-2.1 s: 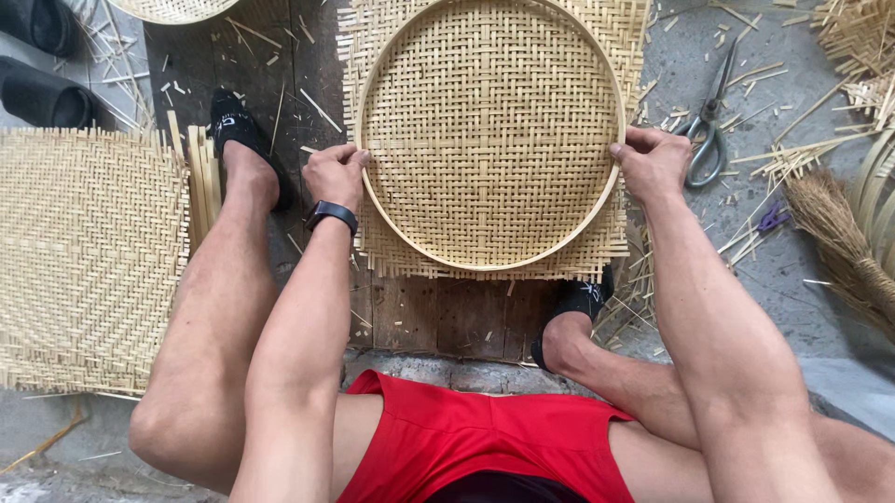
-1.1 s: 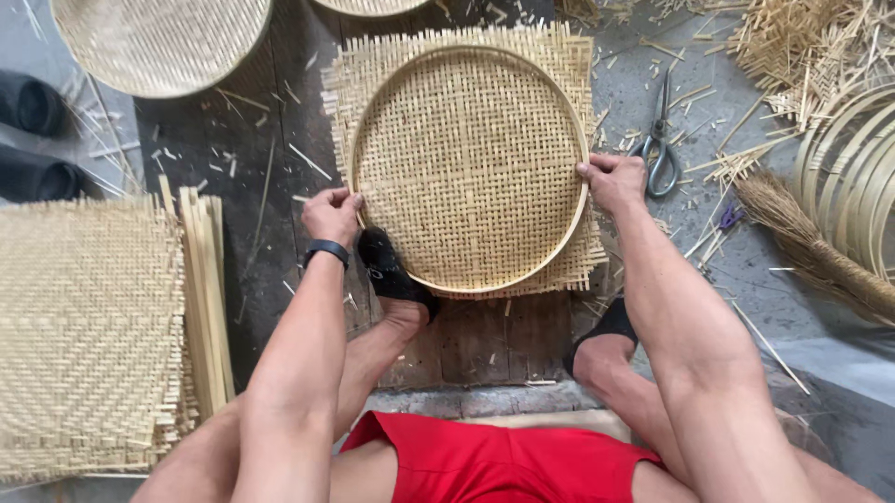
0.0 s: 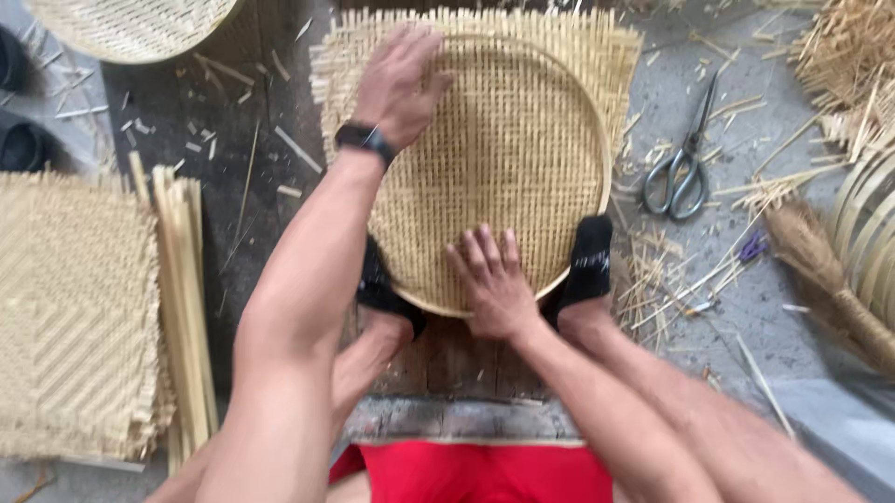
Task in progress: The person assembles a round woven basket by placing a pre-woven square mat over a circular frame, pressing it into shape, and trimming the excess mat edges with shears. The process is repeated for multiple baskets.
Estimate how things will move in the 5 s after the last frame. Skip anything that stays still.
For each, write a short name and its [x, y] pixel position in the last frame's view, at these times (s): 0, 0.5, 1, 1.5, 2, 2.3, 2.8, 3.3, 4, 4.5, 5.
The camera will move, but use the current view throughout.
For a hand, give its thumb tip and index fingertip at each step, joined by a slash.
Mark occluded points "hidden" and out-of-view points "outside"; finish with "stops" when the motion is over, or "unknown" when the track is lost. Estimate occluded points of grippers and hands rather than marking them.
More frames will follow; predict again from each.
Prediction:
round bamboo hoop: [482, 175] [488, 190] [483, 204] [475, 209] [470, 210] [469, 209] [478, 206] [483, 200] [492, 192] [475, 174] [468, 171]
square woven bamboo mat: [480, 168] [486, 180] [484, 199] [478, 206] [472, 207] [471, 206] [480, 202] [482, 196] [490, 190] [475, 175] [469, 172]
left hand: [453, 71]/[439, 33] [472, 35]/[474, 33] [482, 44]/[469, 61] [474, 55]/[461, 77] [473, 57]/[458, 78] [474, 57]/[459, 80] [452, 21]/[438, 9] [360, 96]/[375, 121] [334, 137]/[359, 171] [398, 257]/[397, 244] [405, 283]/[432, 267]
right hand: [467, 309]/[450, 246] [488, 206]/[500, 156] [573, 69]/[578, 89] [598, 145]/[595, 156] [603, 193]/[601, 185] [600, 193]/[594, 184] [435, 4]/[438, 18] [399, 58]/[431, 77] [405, 50]/[431, 59] [558, 274]/[544, 271] [572, 265]/[539, 262]

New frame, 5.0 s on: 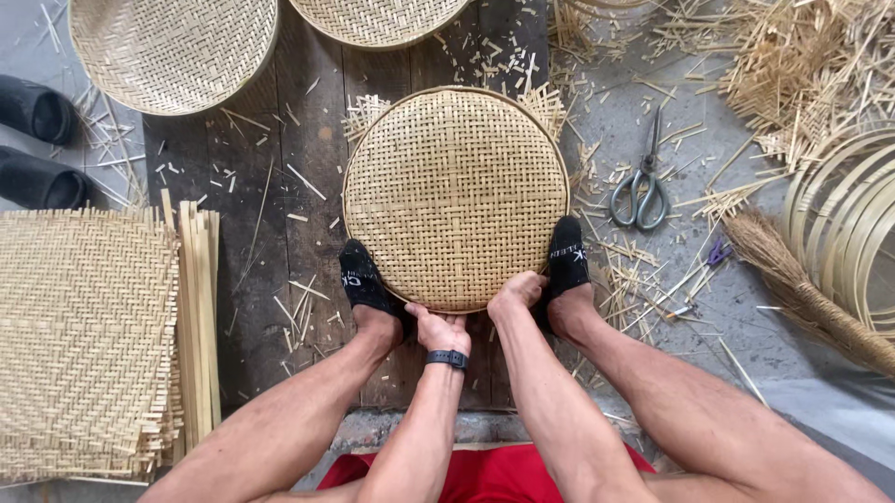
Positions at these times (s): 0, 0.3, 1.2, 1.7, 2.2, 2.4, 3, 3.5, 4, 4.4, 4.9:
round bamboo hoop: [456, 200] [453, 189] [463, 214] [487, 187] [464, 221] stops
square woven bamboo mat: [456, 200] [453, 189] [463, 214] [492, 193] [468, 227] [469, 230] [464, 224] [455, 229] [460, 226] stops
round wooden mold: hidden hidden hidden [487, 183] [464, 223] stops
metal shears: [646, 173] [646, 173] [646, 173] [646, 173] [646, 173] [646, 173] [646, 173] [646, 173] [646, 173] [647, 178] [593, 234]
left hand: [400, 299]/[426, 287] [399, 281]/[435, 270] [332, 170]/[353, 192] [342, 179]/[354, 166] [393, 219]/[366, 209] [398, 238]/[367, 248] [401, 330]/[409, 328] [476, 321]/[472, 321] [483, 322]/[484, 329] [449, 242]/[393, 220] [449, 242]/[401, 217]
right hand: [553, 276]/[525, 278] [541, 260]/[531, 260] [585, 140]/[582, 169] [642, 139]/[603, 133] [537, 206]/[557, 205] [534, 208]/[558, 205] [640, 235]/[633, 232] [546, 262]/[547, 269] [575, 247]/[575, 241] [620, 209]/[646, 201] [586, 254]/[616, 236]

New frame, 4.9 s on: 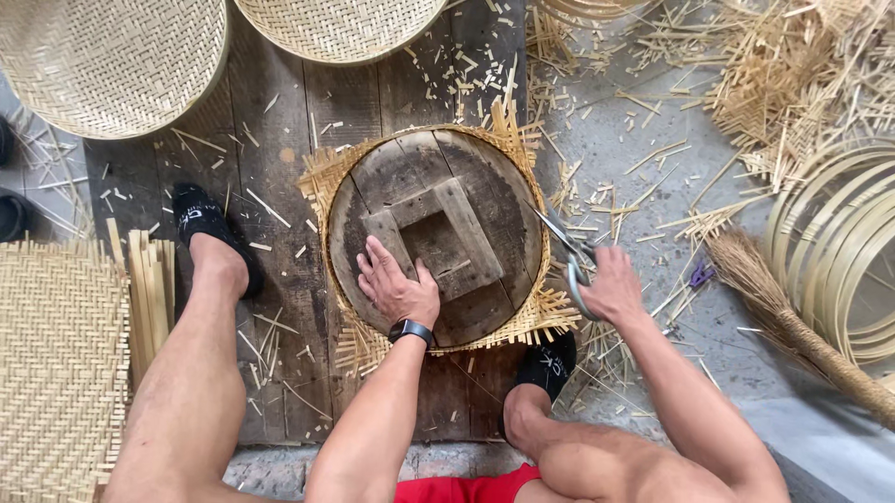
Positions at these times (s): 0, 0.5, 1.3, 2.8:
metal shears: [571, 251] [563, 226] [569, 244] [570, 232]
left hand: [420, 262]/[367, 238] [421, 264]/[368, 237] [411, 265]/[372, 213] [415, 242]/[371, 202]
right hand: [564, 273]/[595, 254] [564, 241]/[594, 238] [574, 255]/[590, 252] [568, 245]/[598, 231]

